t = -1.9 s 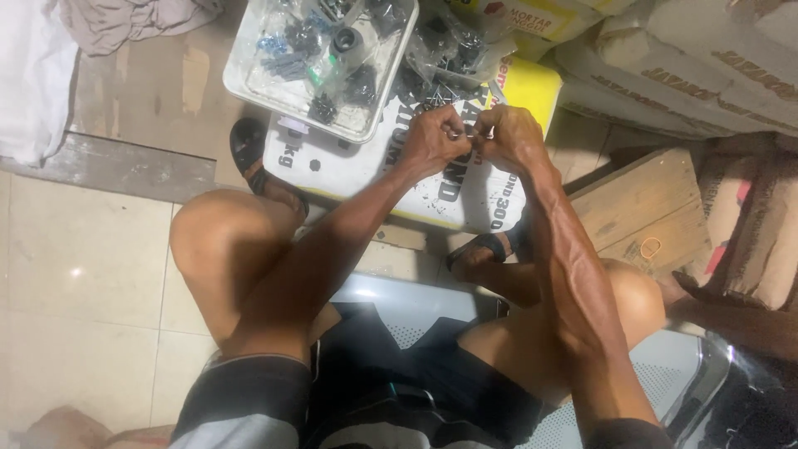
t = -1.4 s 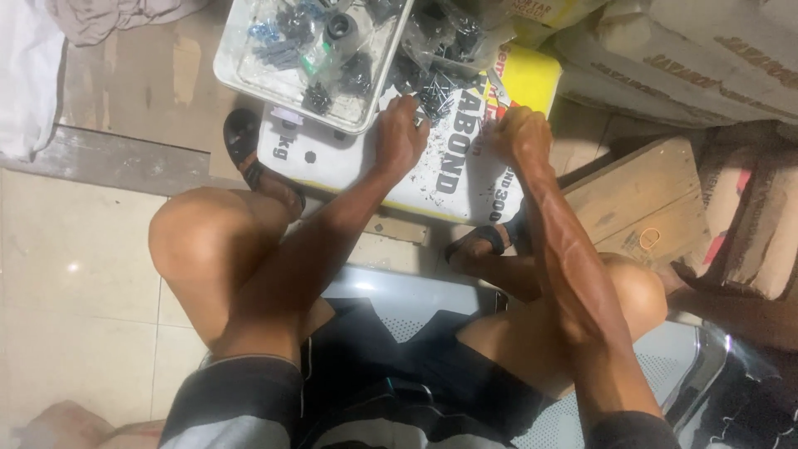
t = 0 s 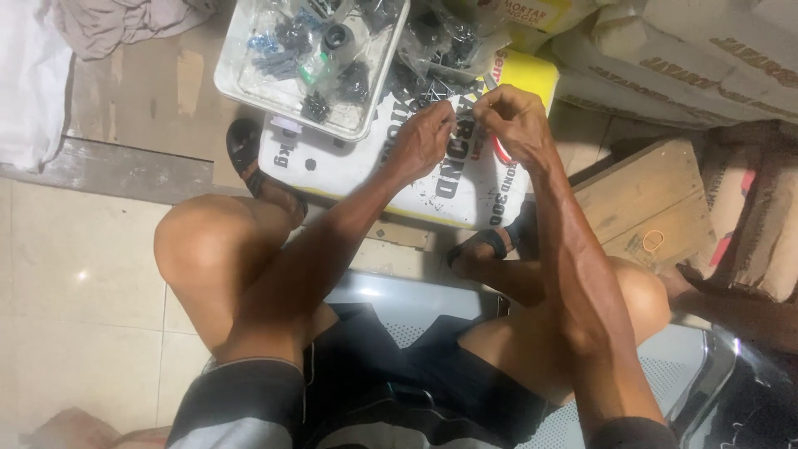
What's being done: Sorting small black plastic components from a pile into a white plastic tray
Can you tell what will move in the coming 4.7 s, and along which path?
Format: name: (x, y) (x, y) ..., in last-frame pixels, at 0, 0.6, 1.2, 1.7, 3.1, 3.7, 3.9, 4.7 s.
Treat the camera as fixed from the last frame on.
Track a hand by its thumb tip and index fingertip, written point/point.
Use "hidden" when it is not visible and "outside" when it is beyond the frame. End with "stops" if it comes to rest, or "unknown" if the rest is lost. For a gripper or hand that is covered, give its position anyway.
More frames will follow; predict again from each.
small metal pin with black washer: hidden hidden hidden hidden (458, 103) (451, 115) (459, 108) (497, 119)
left hand: (446, 123)/(453, 128) (440, 115)/(446, 110) (410, 125)/(412, 130) (406, 123)/(406, 125) (448, 119)/(453, 115) (441, 122)/(445, 129) (436, 112)/(443, 116) (411, 118)/(409, 122)
right hand: (481, 112)/(474, 111) (470, 116)/(462, 114) (486, 124)/(479, 116) (488, 132)/(479, 130) (464, 109)/(459, 110) (462, 115)/(463, 120) (474, 109)/(469, 110) (496, 125)/(490, 121)

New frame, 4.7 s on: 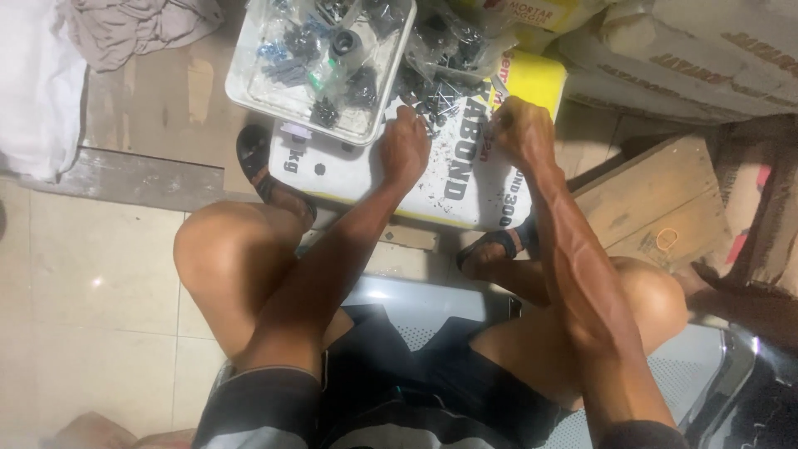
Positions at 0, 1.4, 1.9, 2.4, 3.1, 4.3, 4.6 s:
small metal pin with black washer: hidden (499, 89) (482, 101) (474, 103) (491, 133) hidden hidden
left hand: (417, 121)/(415, 125) (473, 91)/(475, 102) (468, 108)/(478, 120) (466, 106)/(466, 106) (446, 118)/(447, 117) (414, 133)/(412, 135) (422, 131)/(420, 141)
right hand: (502, 126)/(497, 122) (512, 95)/(518, 95) (489, 110)/(485, 100) (477, 109)/(483, 102) (492, 154)/(494, 150) (451, 112)/(449, 112) (454, 120)/(455, 118)

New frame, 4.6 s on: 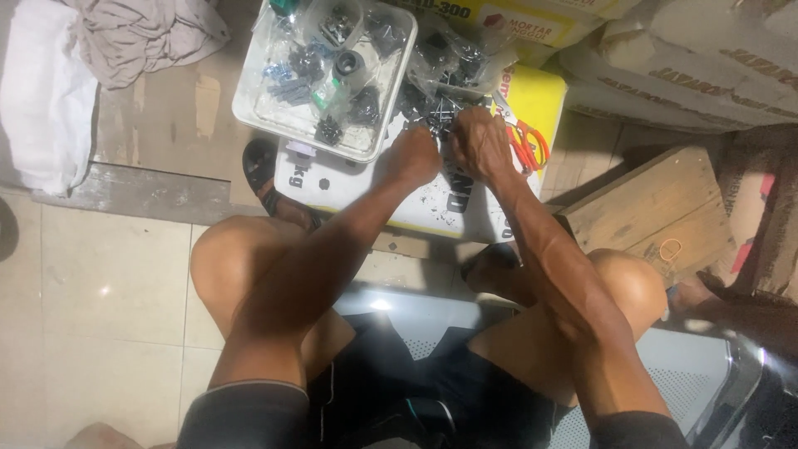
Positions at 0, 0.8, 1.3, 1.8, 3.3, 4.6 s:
small metal pin with black washer: hidden (467, 116) (467, 116) (460, 138) hidden hidden
left hand: (427, 150)/(424, 158) (452, 123)/(458, 129) (459, 117)/(452, 112) (451, 141)/(451, 138) (454, 135)/(465, 131) (454, 131)/(453, 136)
right hand: (457, 136)/(459, 134) (477, 121)/(468, 117) (475, 121)/(475, 119) (465, 142)/(469, 140) (478, 127)/(471, 127) (464, 144)/(462, 136)

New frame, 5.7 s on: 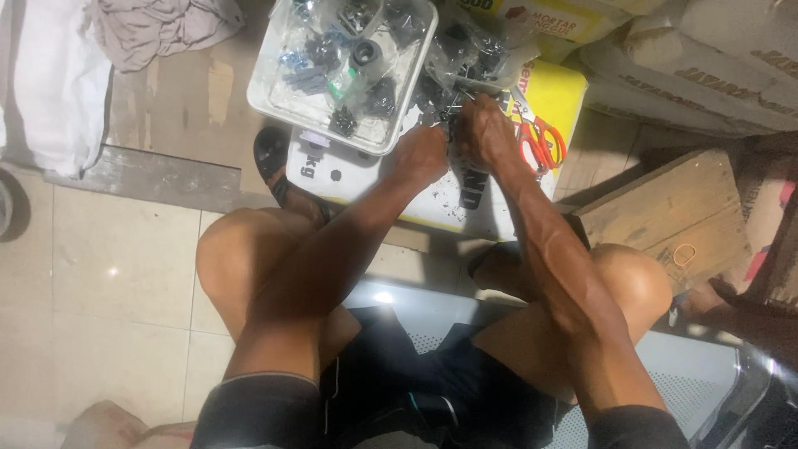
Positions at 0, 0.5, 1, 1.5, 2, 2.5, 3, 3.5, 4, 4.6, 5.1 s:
small metal pin with black washer: hidden (490, 117) (494, 116) (504, 107) (488, 127) (487, 130) hidden hidden hidden hidden hidden
small metal pin with black washer: hidden hidden hidden hidden hidden hidden hidden (493, 112) (493, 118) (499, 133) hidden
left hand: (434, 150)/(434, 151) (471, 130)/(476, 140) (471, 128)/(473, 139) (495, 110)/(485, 103) (464, 128)/(459, 134) (436, 139)/(433, 143) (438, 146)/(434, 147) (474, 126)/(471, 138) (479, 117)/(471, 135) (468, 121)/(465, 117) (447, 135)/(444, 124)
right hand: (468, 147)/(468, 119) (498, 122)/(494, 121) (495, 123)/(493, 118) (510, 109)/(515, 104) (482, 139)/(491, 133) (482, 142)/(487, 133) (447, 128)/(445, 119) (499, 115)/(497, 104) (487, 127)/(486, 117) (496, 139)/(500, 131) (503, 136)/(495, 132)

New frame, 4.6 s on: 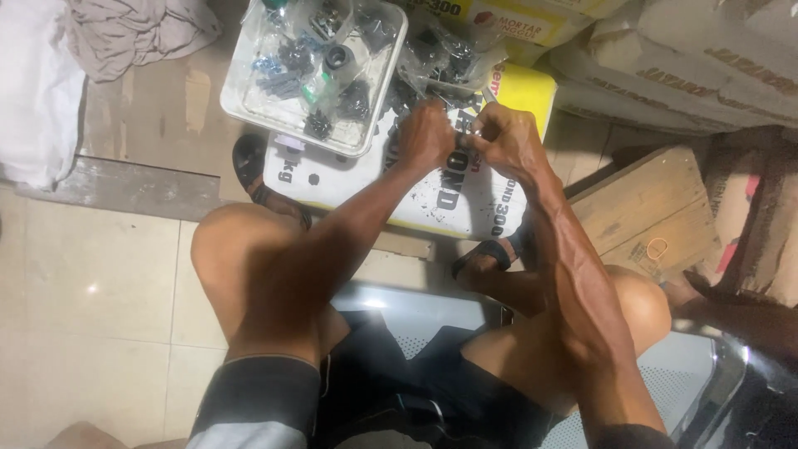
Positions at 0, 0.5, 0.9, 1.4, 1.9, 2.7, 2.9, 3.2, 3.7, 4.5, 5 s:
small metal pin with black washer: hidden hidden hidden hidden hidden (459, 106) (463, 104) (485, 106) (495, 110) (505, 128) (471, 108)
left hand: (443, 123)/(440, 119) (422, 136)/(419, 126) (416, 146)/(411, 141) (417, 149)/(414, 146) (425, 139)/(423, 144) (447, 117)/(456, 117) (448, 113)/(464, 107) (425, 132)/(430, 120) (413, 116)/(418, 125) (468, 103)/(467, 95) (454, 92)/(449, 80)
right hand: (469, 139)/(472, 131) (477, 137)/(469, 133) (447, 138)/(446, 121) (454, 146)/(460, 124) (444, 127)/(450, 121) (462, 110)/(454, 107) (466, 102)/(464, 101) (493, 99)/(491, 105) (499, 113)/(498, 117) (526, 136)/(524, 129) (485, 115)/(479, 105)

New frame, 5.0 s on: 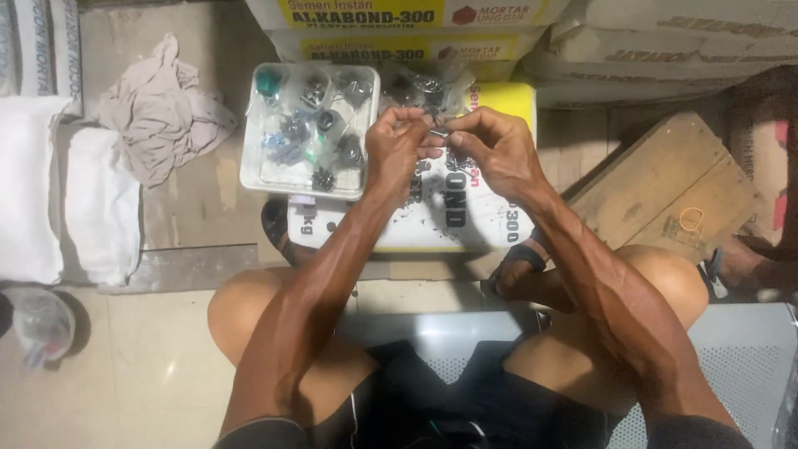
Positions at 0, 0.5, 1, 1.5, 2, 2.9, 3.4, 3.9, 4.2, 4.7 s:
small metal pin with black washer: hidden hidden hidden hidden (449, 141) (444, 143) (439, 142) (431, 147) (430, 156) hidden
left hand: (424, 122)/(419, 114) (430, 127)/(436, 121) (427, 195)/(428, 193) (407, 178)/(407, 171) (412, 163)/(413, 162) (438, 146)/(440, 141) (430, 135)/(431, 138) (426, 139)/(429, 142) (414, 186)/(418, 185) (408, 183)/(411, 181)
right hand: (452, 135)/(445, 128) (440, 133)/(440, 101) (444, 162)/(438, 156) (461, 175)/(458, 162) (464, 147)/(460, 146) (455, 145)/(447, 144) (447, 148)/(448, 149) (431, 138)/(429, 140) (435, 147)/(427, 158) (466, 177)/(462, 164)

